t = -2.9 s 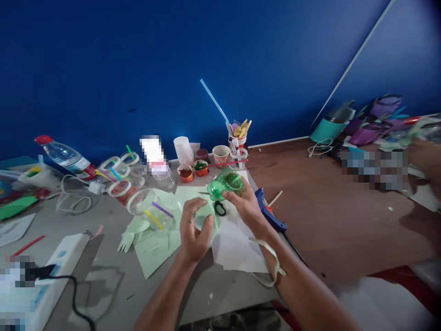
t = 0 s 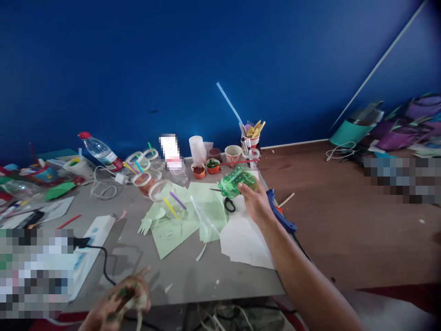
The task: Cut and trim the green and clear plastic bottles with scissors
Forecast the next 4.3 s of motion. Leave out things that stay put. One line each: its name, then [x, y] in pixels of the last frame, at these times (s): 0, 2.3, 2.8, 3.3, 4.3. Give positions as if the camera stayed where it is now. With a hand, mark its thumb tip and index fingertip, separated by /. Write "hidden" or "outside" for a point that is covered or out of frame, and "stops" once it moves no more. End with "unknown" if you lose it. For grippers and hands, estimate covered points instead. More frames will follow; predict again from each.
green plastic bottle base: [236, 182] [230, 188] [223, 193] [218, 195] [215, 199]
right hand: [238, 183]/[241, 175] [231, 188]/[232, 179] [225, 194]/[223, 183] [217, 205]/[220, 177] [226, 192]/[225, 183]

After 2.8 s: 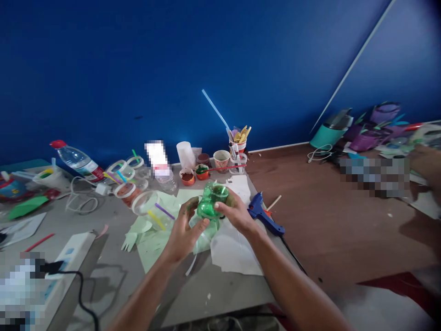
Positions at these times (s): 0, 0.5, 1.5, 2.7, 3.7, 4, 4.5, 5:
black-handled scissors: [217, 212] [217, 212] hidden [217, 203] [222, 194] [216, 197] stops
green plastic bottle base: [212, 201] [207, 203] [204, 207] [196, 208] [197, 208] [196, 208] [199, 218] [198, 218]
left hand: [206, 217]/[199, 198] [208, 211]/[201, 193] [197, 207]/[198, 193] [202, 210]/[185, 193] [204, 214]/[189, 194] [204, 213]/[189, 194] [192, 207]/[191, 197] [189, 206]/[193, 200]
right hand: [213, 203]/[212, 191] [206, 214]/[209, 184] [215, 200]/[214, 190] [220, 209]/[221, 198] [227, 199]/[225, 195] [220, 199]/[217, 193] [224, 204]/[212, 195] [220, 205]/[211, 198]

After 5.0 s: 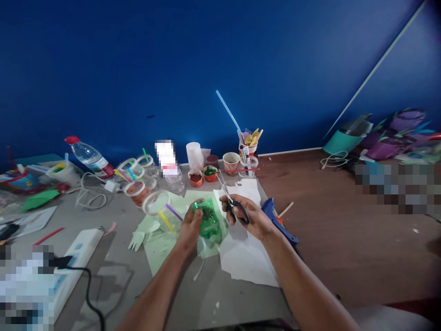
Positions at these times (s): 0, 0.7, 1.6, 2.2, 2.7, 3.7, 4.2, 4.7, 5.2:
green plastic bottle base: [208, 221] [197, 207] [205, 212] stops
left hand: [199, 208]/[202, 202] [202, 209]/[187, 191] [200, 249]/[211, 236] [197, 256]/[201, 258] outside [170, 211]/[158, 197] [148, 212]/[162, 202] [170, 221]/[161, 204] [167, 225]/[158, 203]
right hand: [234, 209]/[223, 201] [226, 205]/[224, 196] [228, 202]/[224, 194] [228, 202]/[225, 194] [227, 203]/[224, 196] stops

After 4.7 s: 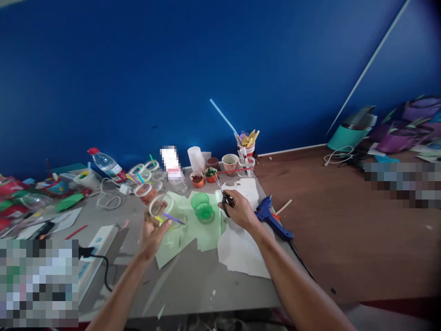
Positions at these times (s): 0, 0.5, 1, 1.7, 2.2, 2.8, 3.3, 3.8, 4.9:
green plastic bottle base: [204, 211] [204, 211] [206, 212] [193, 187] [171, 168] stops
left hand: [172, 217]/[164, 202] [169, 221]/[162, 202] [199, 225]/[208, 214] [185, 187]/[191, 187] [162, 160]/[166, 163] [165, 164]/[171, 159] [166, 167]/[170, 162] [165, 163]/[169, 156] [166, 220]/[153, 200]

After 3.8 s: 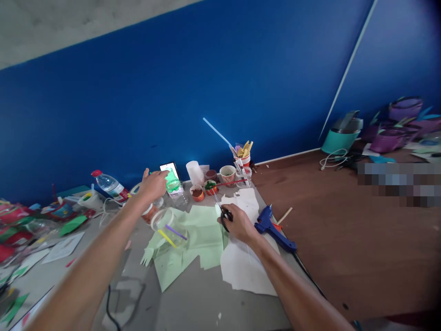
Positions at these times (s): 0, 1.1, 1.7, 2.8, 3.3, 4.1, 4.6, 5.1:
black-handled scissors: [224, 212] [222, 214] [219, 218] [216, 227] [224, 228] [225, 217] stops
clear bottle cup with yellow and purple straws: [170, 230] [164, 233] [165, 221] [169, 216] [185, 224] [193, 214] [195, 204] [197, 206]
left hand: [165, 180]/[169, 173] [168, 238]/[154, 218] [159, 211]/[170, 207] [158, 210]/[177, 209] [179, 212]/[196, 214] [193, 205]/[198, 207] [200, 206]/[195, 195] [192, 216]/[196, 203]
right hand: [221, 219]/[219, 210] [218, 219]/[213, 211] [215, 225]/[214, 213] [217, 233]/[213, 228] [222, 232]/[222, 220] [223, 222]/[223, 214] [222, 219]/[222, 213] [221, 220]/[219, 213]

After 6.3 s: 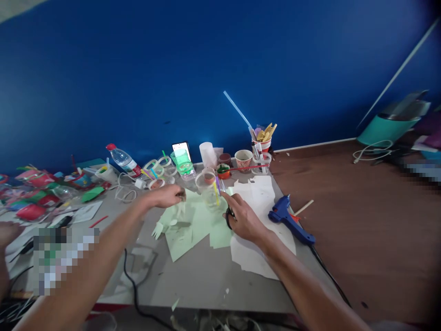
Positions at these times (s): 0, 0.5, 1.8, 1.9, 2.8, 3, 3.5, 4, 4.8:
light green fringed paper cutout: [159, 229] [162, 235] [182, 254] [182, 254] [185, 258] [187, 259] [187, 265] [188, 276] [201, 262]
light green fringed paper cutout: [174, 214] hidden [191, 239] [192, 238] [195, 241] [197, 243] [200, 244] [206, 242] [205, 247]
left hand: [178, 200]/[182, 203] [162, 231]/[170, 226] [181, 241]/[186, 236] [180, 241]/[185, 237] [184, 244]/[186, 239] [187, 244]/[190, 241] [191, 242]/[196, 233] [182, 270]/[194, 254] [198, 257]/[202, 255]
right hand: [231, 213]/[220, 193] [229, 212]/[222, 192] [230, 211]/[225, 191] [230, 211]/[225, 191] [231, 211]/[225, 191] [231, 211]/[225, 191] [232, 208]/[228, 189] stops

